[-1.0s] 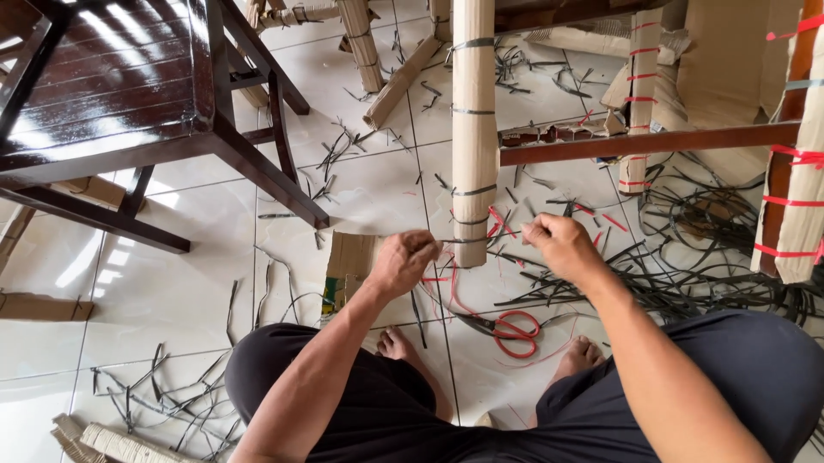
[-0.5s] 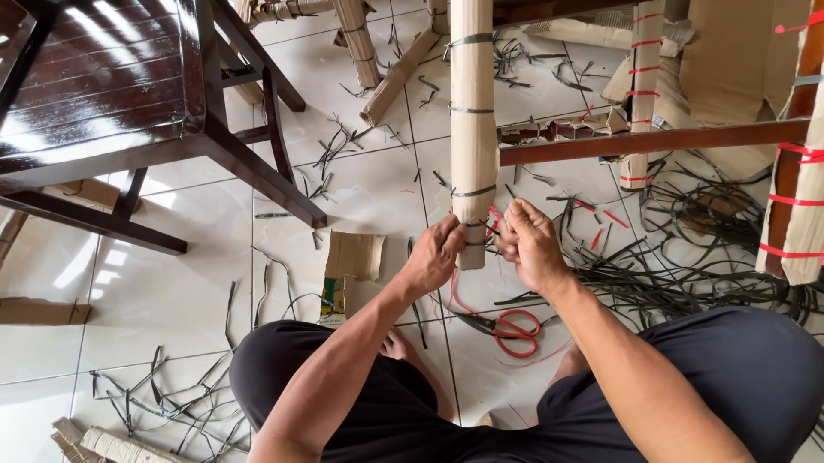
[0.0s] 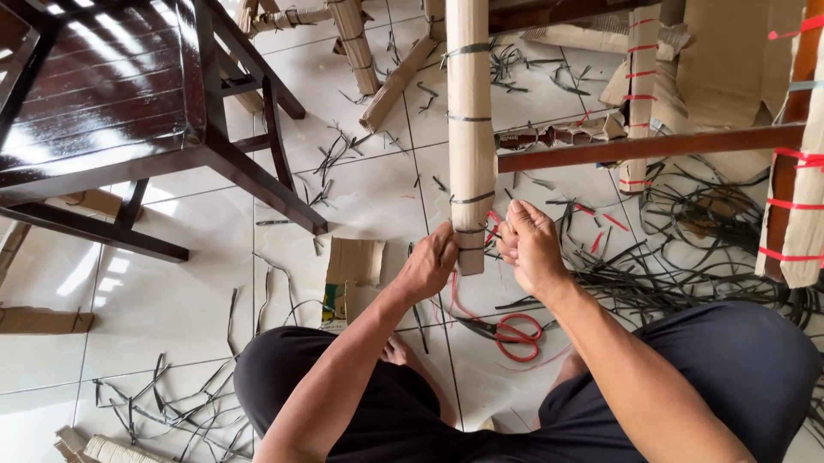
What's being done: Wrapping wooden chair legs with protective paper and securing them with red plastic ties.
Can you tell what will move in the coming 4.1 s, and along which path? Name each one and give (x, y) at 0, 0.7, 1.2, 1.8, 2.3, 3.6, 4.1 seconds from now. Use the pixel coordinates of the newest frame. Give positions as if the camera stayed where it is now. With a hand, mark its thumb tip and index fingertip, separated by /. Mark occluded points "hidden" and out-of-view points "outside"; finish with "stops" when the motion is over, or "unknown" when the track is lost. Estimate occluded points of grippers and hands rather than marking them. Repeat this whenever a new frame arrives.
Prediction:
left hand: (456, 239)/(454, 249) (467, 244)/(457, 249) (471, 250)/(475, 253) (480, 251)/(490, 249) (485, 249)/(492, 245) (484, 265)/(493, 259) (488, 267)/(495, 260)
right hand: (514, 200)/(519, 227) (500, 221)/(508, 242) (468, 261)/(479, 280) (536, 209)/(524, 193) (500, 235)/(496, 240) (491, 254)/(474, 243) (489, 256)/(484, 253)

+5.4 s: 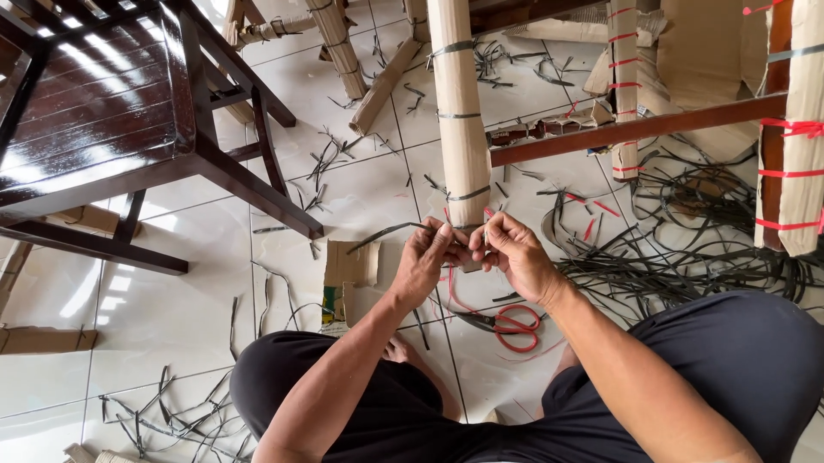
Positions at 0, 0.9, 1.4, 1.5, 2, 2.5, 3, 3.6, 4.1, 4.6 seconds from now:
black plastic tie: (461, 231) (468, 246) (467, 250) (467, 250) (489, 243) (467, 243) stops
red-handled scissors: (500, 324) (500, 324) (500, 324) (500, 324) (498, 323) (498, 309) (538, 320) (534, 292) (509, 276) (500, 277)
left hand: (447, 224)/(455, 236) (455, 240)/(451, 249) (408, 201)/(388, 203) (456, 221)/(439, 231) (483, 247)/(485, 239) (468, 251)/(468, 251) (462, 262)/(462, 259) (459, 262)/(460, 258) (465, 269)/(465, 263) (468, 270)/(467, 270)
right hand: (489, 223)/(491, 240) (494, 249)/(497, 261) (464, 312)/(466, 319) (471, 328)/(476, 333) (510, 327)/(505, 315) (514, 337)/(500, 299) (546, 342)/(529, 327) (533, 300)/(515, 304) (504, 284)/(494, 282) (497, 284)/(489, 290)

